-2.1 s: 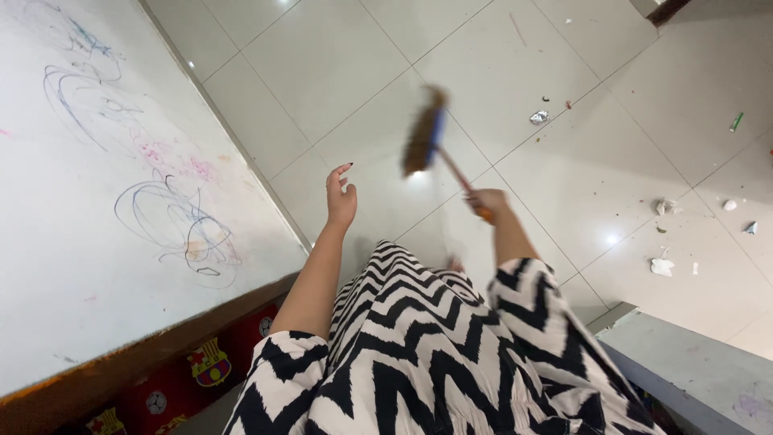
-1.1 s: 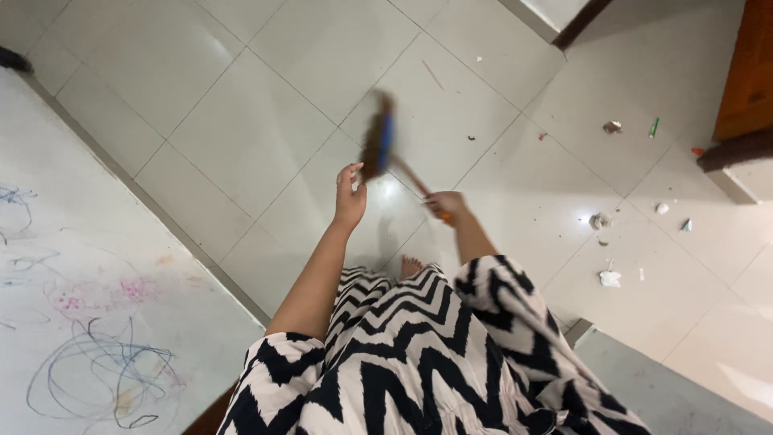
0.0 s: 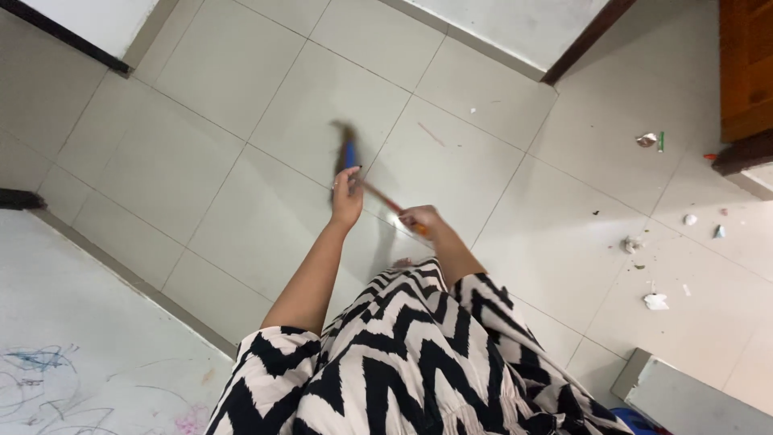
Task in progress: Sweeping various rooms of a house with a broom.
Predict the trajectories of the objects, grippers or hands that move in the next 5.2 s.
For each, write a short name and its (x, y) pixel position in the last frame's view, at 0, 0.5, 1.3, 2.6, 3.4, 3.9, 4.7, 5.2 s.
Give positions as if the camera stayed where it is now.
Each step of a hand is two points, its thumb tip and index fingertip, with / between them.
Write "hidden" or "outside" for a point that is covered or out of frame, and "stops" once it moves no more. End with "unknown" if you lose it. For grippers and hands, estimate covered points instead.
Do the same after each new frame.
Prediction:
broom with blue head and orange handle: (367, 187) (565, 183) (453, 80) (647, 197) (614, 83) outside outside outside
left hand: (357, 189)/(357, 169) (377, 179)/(378, 158) (396, 138)/(396, 117) (568, 83)/(584, 65) (624, 30)/(641, 12) (704, 27)/(719, 8) outside outside
right hand: (399, 215)/(398, 215) (539, 227)/(535, 238) (472, 118)/(471, 122) (622, 240)/(617, 248) (623, 141)/(617, 141) (770, 175)/(765, 176) outside outside

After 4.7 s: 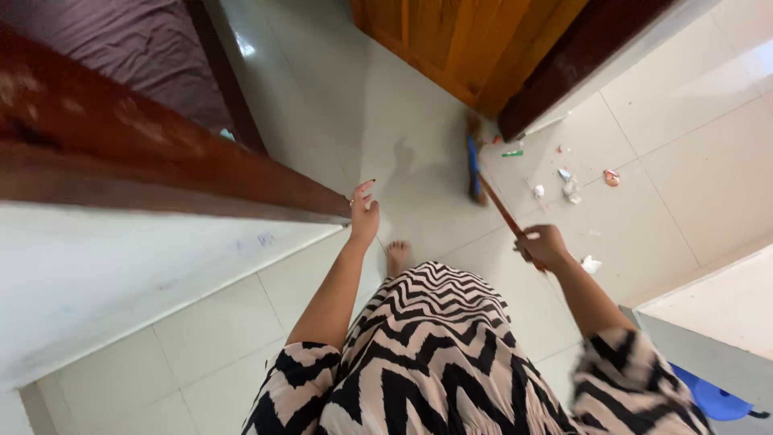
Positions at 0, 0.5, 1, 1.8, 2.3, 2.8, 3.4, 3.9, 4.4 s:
broom with blue head and orange handle: (482, 180) (341, 129) (487, 164) (535, 198) (564, 175) (598, 167) (699, 180) (521, 310) (626, 166)
green wrapper strip: (512, 153) (512, 153) (514, 151) (568, 174) stops
left hand: (374, 204)/(369, 182) (337, 160)/(335, 135) (387, 152)/(389, 130) (451, 157)/(459, 133) (492, 162)/(505, 140) (519, 150)/(537, 130) (561, 123)/(585, 112) (579, 140)/(605, 133) (578, 128)/(603, 121)
right hand: (516, 240)/(519, 238) (376, 162)/(377, 163) (509, 218)/(507, 221) (566, 244)/(565, 245) (601, 266)/(594, 262) (594, 207)/(597, 207) (612, 243)/(605, 243) (502, 306)/(501, 309) (563, 220)/(558, 220)

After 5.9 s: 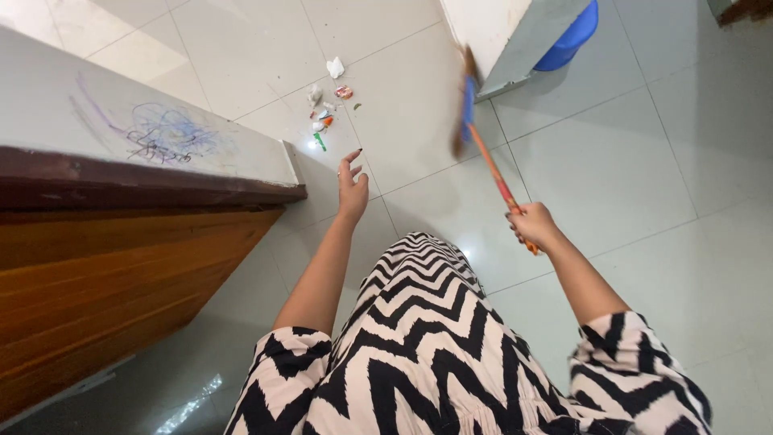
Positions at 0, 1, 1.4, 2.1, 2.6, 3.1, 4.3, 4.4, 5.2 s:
broom with blue head and orange handle: (475, 135) (448, 129) (260, 108) (384, 89) (259, 27) (352, 8) outside outside outside
crumpled white tissue: (335, 68) (335, 68) (335, 68) (335, 68) (221, 13) outside outside outside (196, 28)
left hand: (363, 177)/(357, 153) (311, 144)/(303, 119) (236, 111)/(227, 88) (221, 91)/(214, 68) (223, 68)/(213, 48) (248, 10)/outside outside outside outside
right hand: (507, 216)/(508, 224) (460, 188)/(462, 192) (298, 144)/(299, 145) (389, 131)/(392, 132) (327, 68)/(326, 71) (373, 37)/(373, 41) outside outside outside

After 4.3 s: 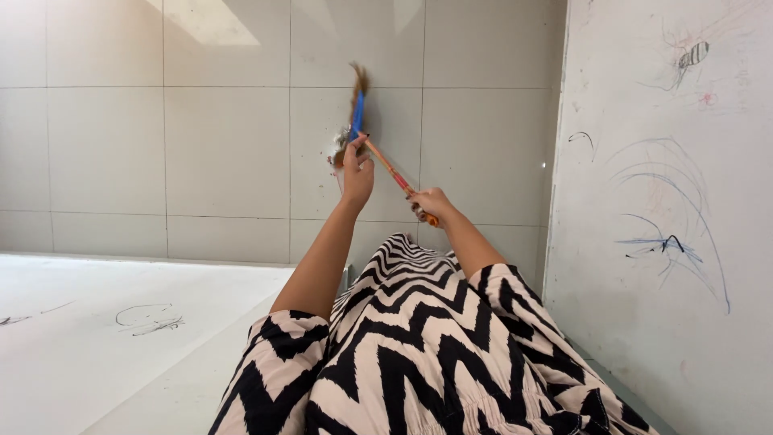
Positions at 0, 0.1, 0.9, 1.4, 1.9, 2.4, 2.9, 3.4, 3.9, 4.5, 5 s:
broom with blue head and orange handle: (372, 149) (366, 125) (416, 83) (560, 14) outside outside outside outside outside outside outside
crumpled white tissue: (335, 147) (328, 141) (303, 116) stops
left hand: (368, 163)/(365, 137) (369, 159)/(365, 134) (422, 84)/(417, 60) (446, 34)/(439, 11) outside outside outside outside outside outside outside
right hand: (410, 200)/(409, 203) (414, 192)/(411, 192) (453, 127)/(453, 131) (579, 100)/(578, 109) (465, 21)/(460, 26) (568, 1)/(570, 7) outside outside outside outside outside

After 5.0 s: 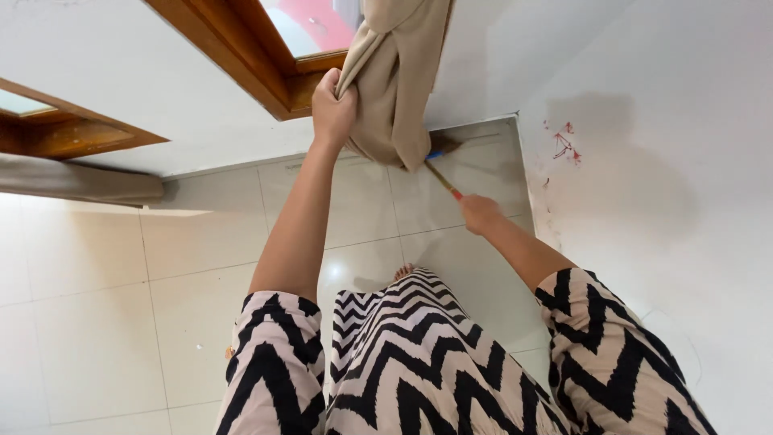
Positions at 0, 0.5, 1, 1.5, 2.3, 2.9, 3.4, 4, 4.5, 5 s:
broom with blue head and orange handle: (437, 175) (463, 183) (442, 177) (333, 186) (507, 195) (326, 240) (348, 212) (251, 215) (194, 218) (205, 177)
beige curtain: (393, 79) (378, 92) (438, 67) (355, 88) (410, 80) stops
left hand: (348, 84)/(352, 81) (346, 97)/(347, 92) (354, 166)/(343, 141) (326, 273)/(311, 259) (374, 245)/(361, 228) (337, 292)/(319, 280) (298, 299)/(282, 287) (222, 312)/(208, 302) (207, 323)/(193, 320) (192, 287)/(176, 293)
right hand: (474, 217)/(466, 202) (544, 234)/(529, 220) (486, 204)/(486, 203) (383, 201)/(382, 198) (539, 217)/(548, 219) (406, 237)/(401, 235) (388, 203)/(394, 206) (320, 207)/(324, 210) (235, 205)/(235, 207) (256, 159)/(264, 162)

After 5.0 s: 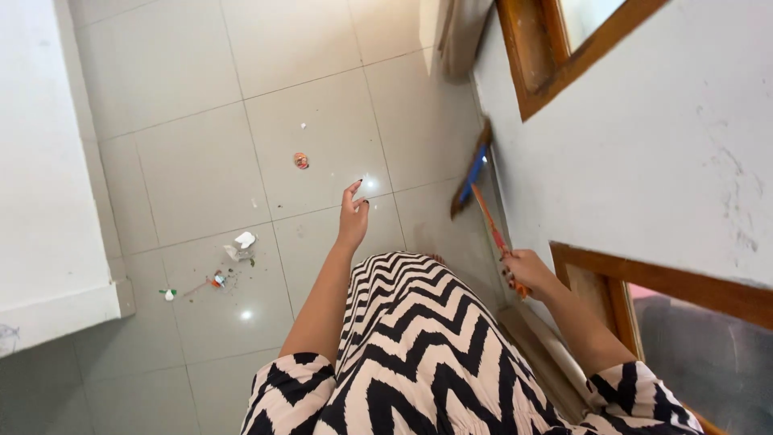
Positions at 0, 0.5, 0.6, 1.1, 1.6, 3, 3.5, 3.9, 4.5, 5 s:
broom with blue head and orange handle: (478, 197) (369, 148) (350, 154) (313, 422) (332, 277) (238, 338) outside (172, 382) outside (142, 431)
left hand: (364, 202)/(358, 182) (316, 246)/(301, 230) (297, 262)/(281, 248) (283, 370)/(263, 365) outside outside outside outside outside outside
right hand: (502, 258)/(498, 262) (383, 186)/(386, 187) (371, 219)/(374, 219) (355, 353)/(361, 357) (364, 281)/(371, 279) (283, 324)/(285, 313) outside (203, 352)/(209, 353) outside (171, 409)/(177, 410)

